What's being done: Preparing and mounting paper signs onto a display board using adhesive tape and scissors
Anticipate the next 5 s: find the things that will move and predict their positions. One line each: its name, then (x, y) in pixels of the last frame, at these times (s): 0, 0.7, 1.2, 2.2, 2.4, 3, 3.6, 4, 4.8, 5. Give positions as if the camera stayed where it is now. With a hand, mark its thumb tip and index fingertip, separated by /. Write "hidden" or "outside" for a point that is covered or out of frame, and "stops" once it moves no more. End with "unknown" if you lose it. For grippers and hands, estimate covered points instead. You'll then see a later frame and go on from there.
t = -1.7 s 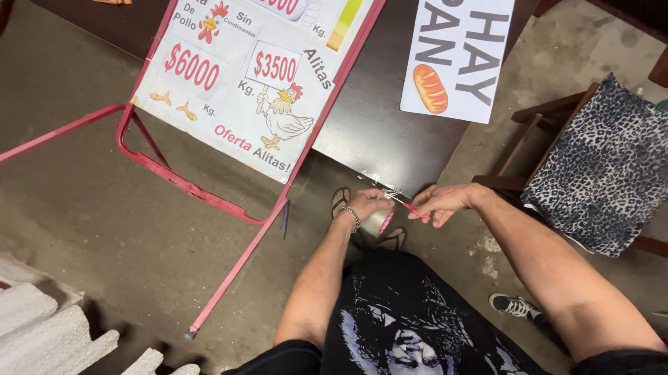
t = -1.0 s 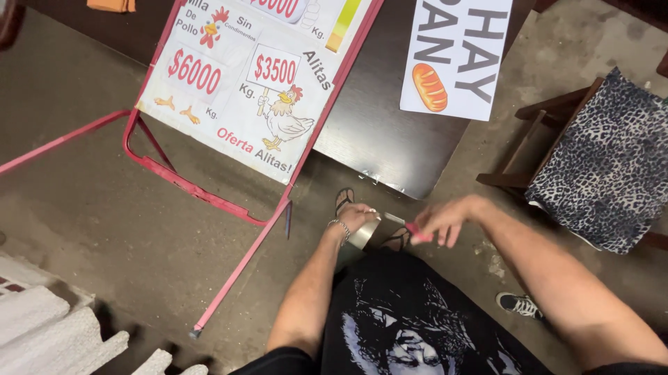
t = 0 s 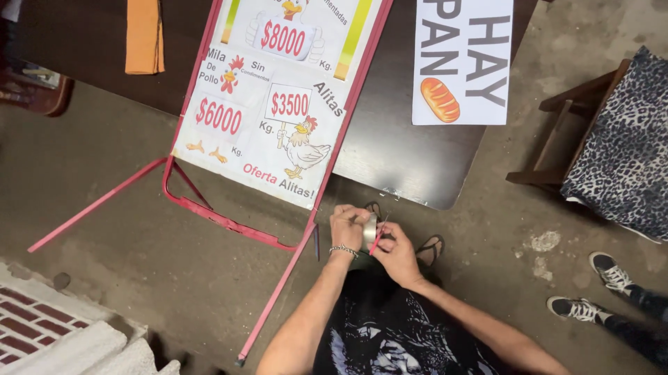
clear tape roll: (368, 230) (360, 210) (361, 208) (358, 218) (360, 218) (358, 216) (358, 212) (356, 215) (425, 250) (446, 252)
red-handled scissors: (378, 236) (377, 214) (376, 213) (379, 212) (382, 211) (401, 204) (387, 193) (391, 195) (441, 260) (469, 261)
left hand: (367, 215)/(367, 215) (368, 189)/(355, 185) (368, 185)/(345, 181) (369, 200)/(362, 195) (368, 199)/(364, 193) (367, 191)/(368, 195) (368, 189)/(370, 190) (367, 193)/(369, 193) (429, 224)/(426, 224) (444, 229)/(440, 227)
right hand: (367, 246)/(378, 223) (362, 219)/(379, 204) (362, 218)/(377, 203) (364, 214)/(376, 207) (369, 216)/(381, 207) (398, 215)/(414, 217) (384, 204)/(393, 206) (394, 210)/(394, 206) (425, 269)/(440, 245) (459, 269)/(472, 246)

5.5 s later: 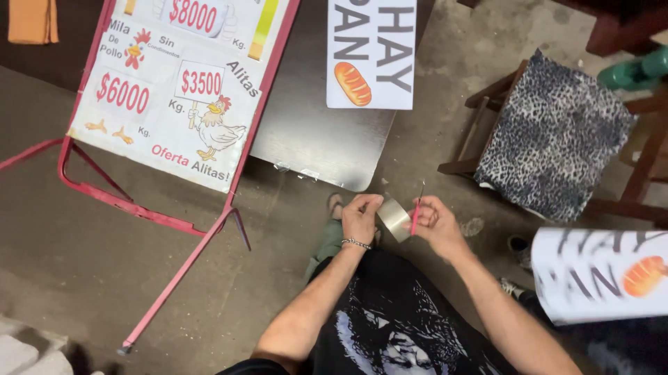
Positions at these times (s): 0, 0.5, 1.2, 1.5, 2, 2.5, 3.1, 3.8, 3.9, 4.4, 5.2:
clear tape roll: (395, 220) (398, 191) (399, 176) (400, 176) (399, 176) (400, 180) (406, 180) (404, 177) (405, 178) (406, 182) (397, 201)
red-handled scissors: (416, 211) (415, 180) (399, 156) (398, 155) (401, 156) (399, 159) (430, 123) (390, 139) (389, 140) (395, 142) (347, 127)
left hand: (381, 198)/(381, 197) (380, 180)/(377, 177) (375, 163)/(373, 171) (376, 162)/(372, 169) (365, 167)/(349, 166) (397, 175)/(382, 175) (394, 175)/(387, 169) (385, 173)/(384, 167) (385, 171)/(384, 164) (386, 173)/(388, 168) (398, 200)/(376, 182)
right hand: (406, 229)/(415, 201) (411, 197)/(408, 168) (403, 173)/(398, 155) (401, 173)/(398, 156) (403, 173)/(398, 155) (403, 177)/(399, 160) (447, 127)/(440, 124) (404, 138)/(403, 134) (403, 140)/(401, 137) (409, 143)/(406, 137) (366, 125)/(356, 112)

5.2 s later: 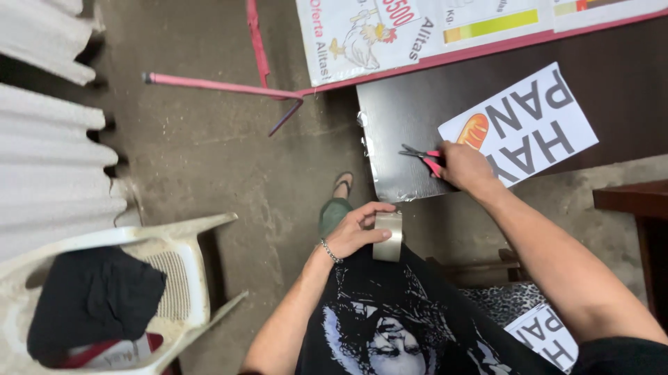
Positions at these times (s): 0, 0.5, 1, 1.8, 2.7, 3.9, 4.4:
clear tape roll: (387, 236) (348, 162) (383, 183) (452, 232) (447, 216) (442, 212) (439, 209)
red-handled scissors: (424, 157) (419, 149) stops
left hand: (389, 237)/(392, 209) (352, 171)/(369, 146) (383, 190)/(401, 172) (439, 207)/(433, 198) (429, 194)/(425, 181) (435, 194)/(423, 182) (347, 173)/(342, 171)
right hand: (437, 173)/(442, 157) (441, 156)/(442, 152) (364, 207)/(393, 194) (438, 251)/(450, 219) (436, 223)/(435, 213) (432, 228)/(443, 212) (448, 278)/(451, 273)

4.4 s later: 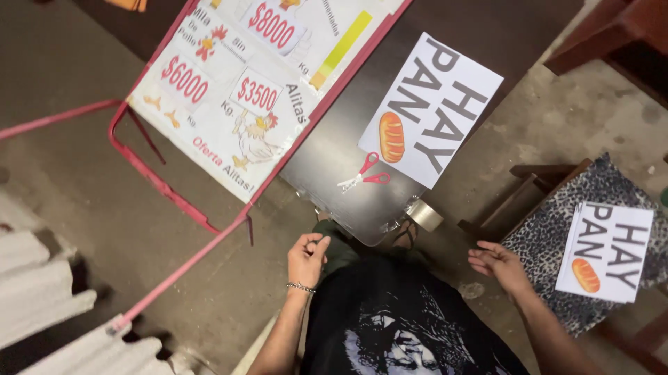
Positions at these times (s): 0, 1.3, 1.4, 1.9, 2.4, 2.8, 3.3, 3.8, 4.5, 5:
small piece of clear tape: (390, 225) (388, 226) (388, 226) (386, 226) (382, 227) (389, 227) (395, 251) (412, 259) (427, 289) (429, 294)
left hand: (326, 240)/(322, 239) (308, 233)/(308, 229) (309, 234)/(308, 230) (304, 231)/(302, 227) (325, 224)/(325, 216) (365, 205)/(369, 200) (382, 253)/(396, 246) (397, 255)/(401, 249) (414, 284)/(429, 279) (413, 291)/(422, 277)
right hand: (478, 254)/(477, 245) (390, 224)/(396, 223) (393, 226)/(392, 224) (386, 231)/(387, 229) (380, 238)/(381, 235) (390, 231)/(391, 226) (404, 245)/(406, 242) (419, 257)/(421, 251) (433, 270)/(438, 262) (431, 281)/(431, 272)

